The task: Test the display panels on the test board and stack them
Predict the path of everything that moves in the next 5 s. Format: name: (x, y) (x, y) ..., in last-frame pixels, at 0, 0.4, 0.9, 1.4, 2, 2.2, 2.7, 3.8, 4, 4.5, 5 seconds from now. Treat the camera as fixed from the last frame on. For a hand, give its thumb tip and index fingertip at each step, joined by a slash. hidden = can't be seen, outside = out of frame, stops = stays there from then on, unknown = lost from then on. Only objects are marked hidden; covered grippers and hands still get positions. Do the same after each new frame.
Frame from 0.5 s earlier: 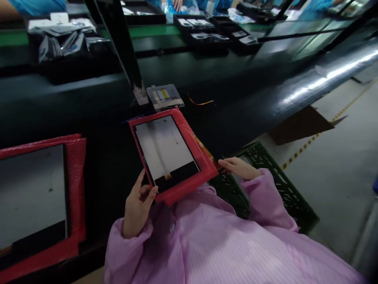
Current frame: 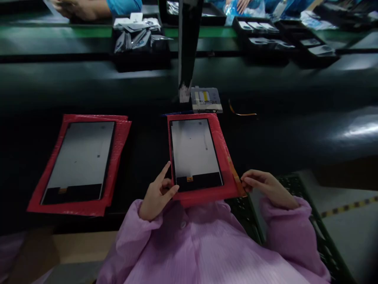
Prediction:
tablet display panel: (195, 154) (195, 154) (194, 155) (189, 154) (188, 167) (187, 173) (194, 167) (199, 148) stops
red bubble-wrap sleeve: (201, 159) (201, 160) (201, 161) (195, 160) (192, 170) (191, 176) (199, 169) (203, 155) stops
orange flex ribbon cable: (235, 177) (235, 177) (232, 172) (229, 167) (237, 145) (238, 128) (232, 91) (211, 131) (208, 146) (211, 142) (212, 141)
left hand: (178, 184)/(168, 163) (177, 186)/(167, 164) (178, 187)/(169, 166) (170, 185)/(160, 170) (167, 200)/(155, 187) (167, 208)/(154, 194) (178, 205)/(166, 189) (185, 182)/(182, 170) (177, 174)/(179, 169) (191, 169)/(193, 170) (188, 170)/(190, 167)
right hand: (242, 178)/(240, 180) (233, 177)/(232, 177) (229, 174)/(230, 170) (232, 179)/(230, 169) (234, 160)/(238, 165) (245, 137)/(246, 143) (250, 73)/(251, 75) (200, 138)/(198, 137) (197, 152)/(195, 148) (199, 159)/(194, 151) (194, 162)/(192, 162)

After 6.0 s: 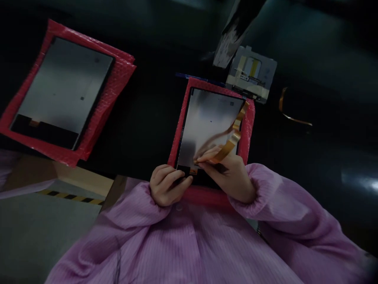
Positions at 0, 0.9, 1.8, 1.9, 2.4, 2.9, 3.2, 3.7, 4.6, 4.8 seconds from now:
orange flex ribbon cable: (232, 140) (221, 141) (222, 136) (222, 137) (222, 135) (220, 137) (221, 137) (217, 141) (220, 139) (220, 139)
left hand: (185, 178)/(192, 180) (185, 177)/(191, 179) (191, 174)/(193, 176) (192, 174)/(193, 177) (190, 174)/(194, 175) (181, 180)/(194, 175) (181, 180)/(192, 175) (181, 177)/(191, 175) (177, 164)/(174, 144) (177, 166)/(175, 147)
right hand: (201, 163)/(197, 163) (196, 170)/(192, 170) (195, 171)/(190, 172) (194, 172)/(191, 173) (193, 171)/(191, 170) (191, 170)/(190, 175) (194, 170)/(191, 172) (207, 177)/(201, 164) (189, 185)/(201, 162) (189, 186)/(202, 163)

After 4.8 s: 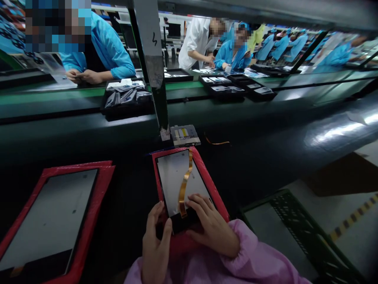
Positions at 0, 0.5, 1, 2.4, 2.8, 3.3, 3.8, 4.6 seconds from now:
tablet display panel: (184, 187) (185, 187) (211, 169) (199, 190) (199, 190) (201, 193) (202, 192) (203, 186)
orange flex ribbon cable: (186, 178) (196, 175) hidden (210, 170) stops
left hand: (168, 217)/(162, 204) (171, 221)/(165, 202) (173, 213)/(170, 199) (157, 155)/(166, 156) (156, 156)/(166, 158) stops
right hand: (187, 231)/(185, 203) (193, 226)/(194, 199) (240, 197)/(229, 204) (260, 224)/(234, 209) (200, 139)/(194, 137) (182, 139)/(175, 138) stops

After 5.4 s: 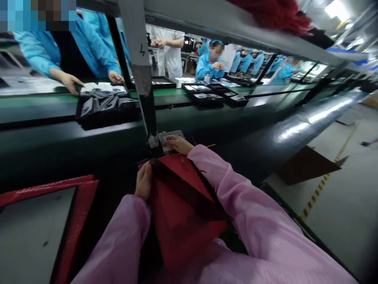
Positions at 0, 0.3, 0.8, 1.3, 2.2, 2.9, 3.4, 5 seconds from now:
tablet display panel: (189, 192) (195, 191) (194, 191) (192, 189) (190, 192) (189, 191) (192, 192) (189, 180)
right hand: (171, 145)/(164, 145) (171, 145)/(163, 145) (172, 145)/(164, 144) (171, 146)/(164, 144) (170, 145)/(163, 144) (170, 145)/(162, 145) (171, 145)/(163, 144) (169, 250)/(175, 230)

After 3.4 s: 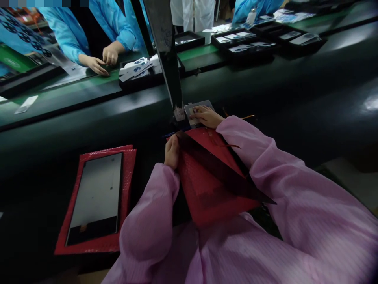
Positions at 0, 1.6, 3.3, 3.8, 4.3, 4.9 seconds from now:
tablet display panel: (221, 167) (218, 155) (211, 148) (219, 147) (190, 135) (186, 145)
left hand: (174, 136)/(182, 138) (173, 134)/(183, 137) (180, 130)/(186, 133) (176, 132)/(182, 129) (148, 141)/(173, 128) (153, 144)/(180, 133)
right hand: (198, 118)/(189, 117) (197, 213)/(203, 198) unknown

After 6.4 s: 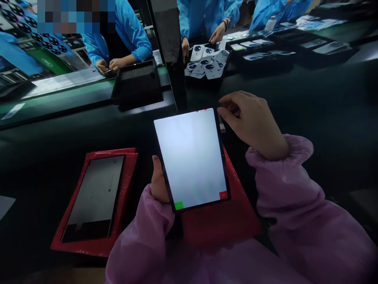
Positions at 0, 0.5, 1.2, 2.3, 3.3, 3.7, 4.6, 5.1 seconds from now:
tablet display panel: (191, 159) (187, 158) (187, 157) (189, 157) (195, 160) (193, 157) (188, 151) (189, 151)
clear protective film: hidden (185, 160) (201, 190) (202, 192) (196, 151) (203, 145) hidden hidden
left hand: (155, 156)/(181, 149) (152, 154)/(179, 144) (149, 155)/(179, 152) (153, 157)/(185, 158) (163, 153)/(188, 145) (160, 154)/(184, 145) (155, 152)/(175, 143) (156, 152)/(176, 143)
right hand: (220, 109)/(218, 107) (217, 162)/(217, 170) (248, 187)/(251, 199) (244, 194)/(253, 206) (211, 110)/(210, 117) (214, 109)/(215, 120) unknown

